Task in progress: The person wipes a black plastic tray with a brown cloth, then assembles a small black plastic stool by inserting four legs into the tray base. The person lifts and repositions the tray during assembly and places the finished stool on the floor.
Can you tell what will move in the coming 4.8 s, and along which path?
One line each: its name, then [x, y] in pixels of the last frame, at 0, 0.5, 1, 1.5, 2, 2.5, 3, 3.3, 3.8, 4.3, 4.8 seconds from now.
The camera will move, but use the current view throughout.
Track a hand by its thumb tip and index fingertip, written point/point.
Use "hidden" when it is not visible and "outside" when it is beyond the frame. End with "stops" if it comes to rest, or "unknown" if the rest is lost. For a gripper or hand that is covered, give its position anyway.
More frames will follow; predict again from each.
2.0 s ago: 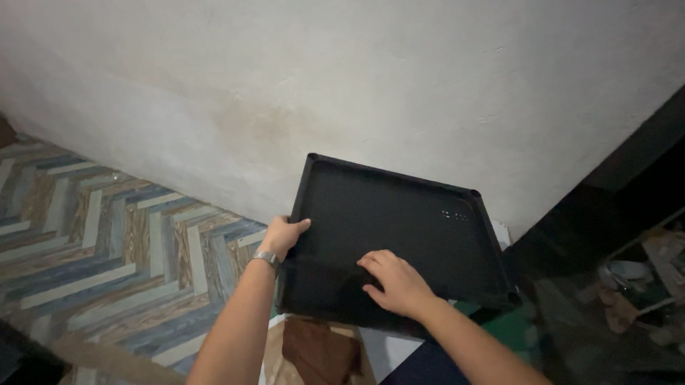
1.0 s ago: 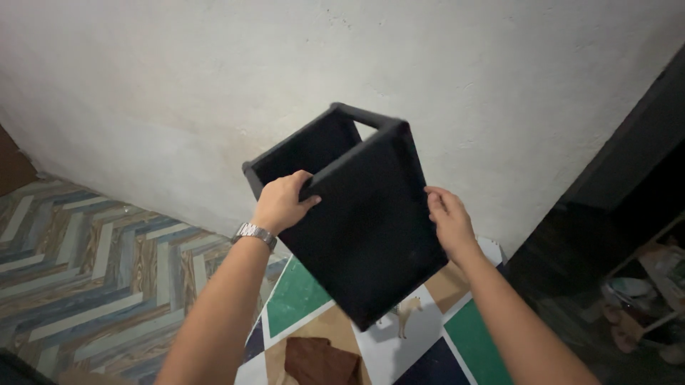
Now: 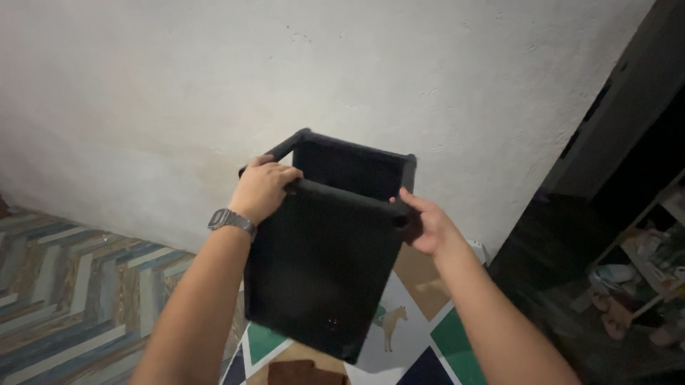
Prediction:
black plastic tray: [319, 267] [313, 268] [312, 269] [291, 270] [277, 277] [266, 255] [267, 251] [271, 250] stops
black plastic tray with four legs: [351, 176] [379, 205] [386, 205] [385, 226] [370, 222] [369, 225] [370, 214] stops
left hand: [287, 188]/[301, 176] [279, 183]/[295, 176] [283, 201]/[306, 181] [327, 248]/[323, 218] [306, 267]/[309, 230] [310, 275]/[294, 227] [302, 261]/[299, 229] [299, 259]/[296, 228] [301, 260]/[298, 223] [298, 257]/[303, 225] [297, 257]/[302, 213]
right hand: [404, 189]/[394, 199] [391, 208]/[381, 217] [381, 219]/[372, 223] [352, 219]/[339, 219] [330, 237]/[332, 254] [309, 261]/[306, 241] [300, 261]/[303, 239] [298, 259]/[303, 237] [305, 253]/[303, 238] [298, 262]/[310, 241] [294, 259]/[311, 234]

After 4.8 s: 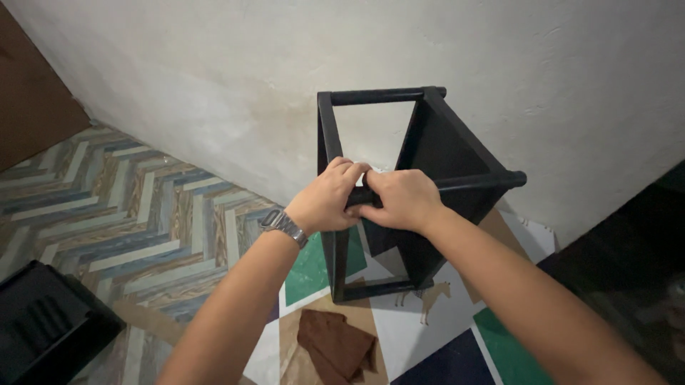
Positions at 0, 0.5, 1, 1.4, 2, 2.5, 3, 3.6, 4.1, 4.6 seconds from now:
black plastic tray: [331, 195] [325, 197] [322, 206] [319, 202] [320, 193] [322, 190] [324, 192] [325, 195] [322, 197] [323, 190]
black plastic tray with four legs: [447, 180] [443, 177] [443, 182] [433, 186] [435, 184] [431, 187] [438, 212] [434, 216] [430, 216] [428, 210]
left hand: [354, 211]/[369, 165] [353, 216]/[368, 159] [348, 226]/[359, 173] [344, 234]/[310, 179] [341, 244]/[323, 223] [336, 225]/[325, 209] [333, 161]/[323, 140] [335, 161]/[329, 146] [328, 160]/[320, 142] [323, 212]/[308, 178]
right hand: [352, 212]/[373, 190] [354, 211]/[361, 172] [366, 221]/[370, 180] [410, 202]/[410, 178] [463, 199]/[517, 170] [452, 194]/[469, 184] [464, 150]/[488, 141] [455, 152]/[472, 144] [442, 178]/[465, 163] [438, 168]/[458, 152]

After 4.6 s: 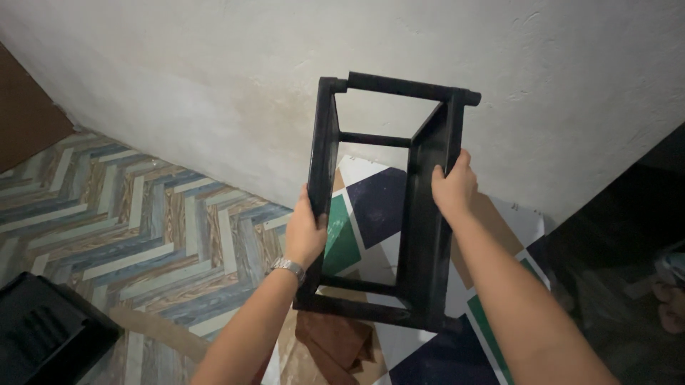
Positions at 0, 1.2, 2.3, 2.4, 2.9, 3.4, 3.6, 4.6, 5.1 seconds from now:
black plastic tray with four legs: [429, 212] [423, 194] [420, 201] [420, 201] [421, 197] stops
left hand: [321, 217]/[304, 183] [334, 206]/[312, 180] [332, 205]/[314, 183] [332, 205]/[315, 183] [324, 234]/[332, 204] [337, 242]/[344, 214] [337, 242]/[346, 213] [337, 240]/[342, 216] [343, 242]/[321, 194]
right hand: [439, 167]/[459, 151] [433, 197]/[450, 175] [422, 192]/[442, 173] [421, 192]/[442, 169] [340, 242]/[341, 225] [344, 242]/[347, 228] [342, 242]/[347, 229] [338, 241]/[355, 217] [356, 243]/[367, 216]

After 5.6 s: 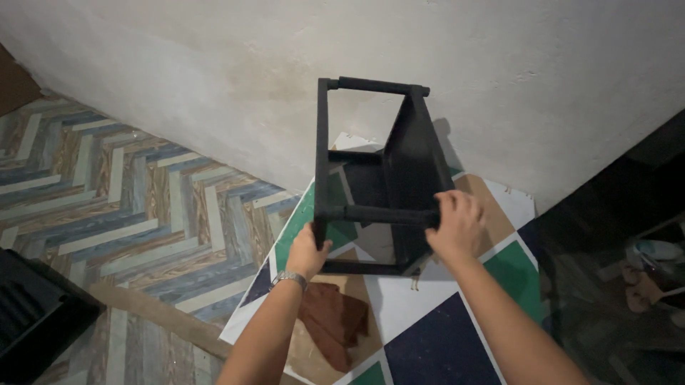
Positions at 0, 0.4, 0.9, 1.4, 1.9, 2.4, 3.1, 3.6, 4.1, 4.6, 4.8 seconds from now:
black plastic tray: [322, 176] [320, 178] [320, 172] [321, 181] [321, 177] [318, 161] [322, 152] [327, 137] [327, 128] [327, 125] [333, 124]
black plastic tray with four legs: [414, 176] [414, 183] [432, 190] [441, 200] [452, 208] [450, 195] [452, 176] [448, 161] [448, 145] [451, 138] [458, 142]
left hand: [328, 242]/[315, 222] [324, 236]/[315, 221] [324, 203]/[313, 186] [329, 185]/[316, 169] [335, 148]/[319, 135] [329, 129]/[314, 116] [335, 118]/[316, 85] [332, 145]/[333, 96] [349, 216]/[358, 146] [346, 205]/[355, 152] [341, 198]/[355, 151]
right hand: [429, 231]/[438, 197] [440, 224]/[451, 183] [458, 185]/[465, 148] [479, 160]/[485, 128] [498, 134]/[509, 99] [475, 106]/[510, 57] [317, 248]/[330, 225] [327, 232]/[339, 218] [346, 205]/[351, 191] [341, 201]/[358, 190] [338, 201]/[358, 189]

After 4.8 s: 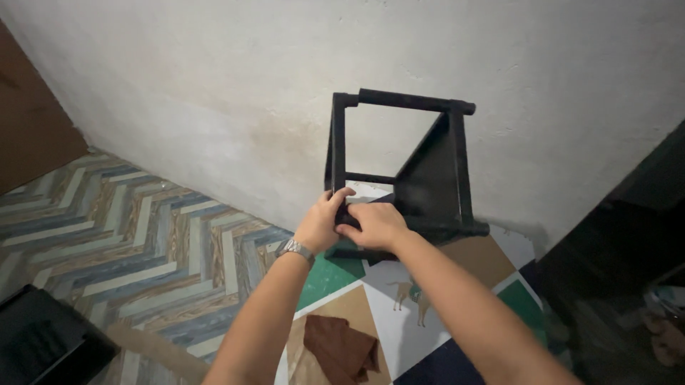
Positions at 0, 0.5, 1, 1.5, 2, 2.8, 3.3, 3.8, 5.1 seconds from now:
black plastic tray: [336, 171] [336, 176] [335, 184] [329, 191] [327, 190] [328, 202] [328, 208] [331, 192] [337, 182]
black plastic tray with four legs: [431, 184] [434, 187] [436, 193] [439, 193] [436, 197] [438, 216] [434, 231] [428, 239] [441, 229]
left hand: [343, 228]/[353, 191] [336, 222]/[352, 184] [342, 222]/[352, 183] [339, 218]/[342, 178] [337, 215]/[336, 171] [333, 209]/[319, 158] [342, 195]/[318, 154] [329, 240]/[314, 229] [343, 200]/[329, 210]
right hand: [340, 230]/[355, 221] [335, 224]/[357, 218] [338, 224]/[357, 215] [343, 228]/[358, 197] [394, 218]/[407, 208] [417, 208]/[425, 203] [420, 200]/[429, 189] [432, 174]/[453, 173] [379, 209]/[384, 195]

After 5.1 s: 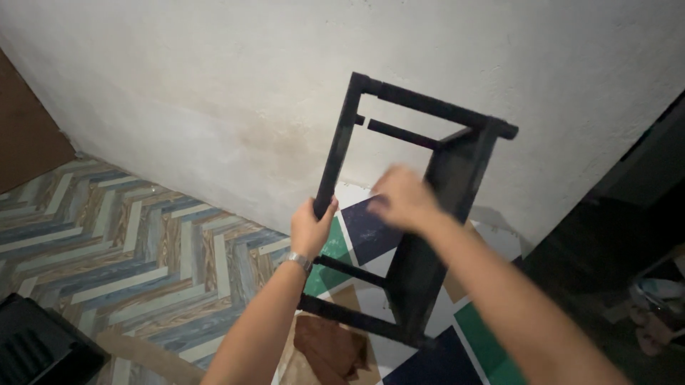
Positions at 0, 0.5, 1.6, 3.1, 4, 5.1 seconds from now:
black plastic tray: [331, 184] [347, 175] [337, 188] [327, 242] [316, 231] [301, 196]
black plastic tray with four legs: [437, 230] [449, 212] [436, 221] [437, 266] [424, 269] [379, 264]
left hand: [337, 202]/[323, 213] [358, 184]/[344, 194] [366, 171]/[346, 185] [333, 235]/[349, 186] [327, 191]/[320, 156] [316, 171]/[309, 130]
right hand: [374, 211]/[378, 196] [319, 278]/[325, 278] [324, 290]/[347, 279] [345, 221]/[361, 214] [376, 205]/[400, 204] [388, 252]/[401, 255]

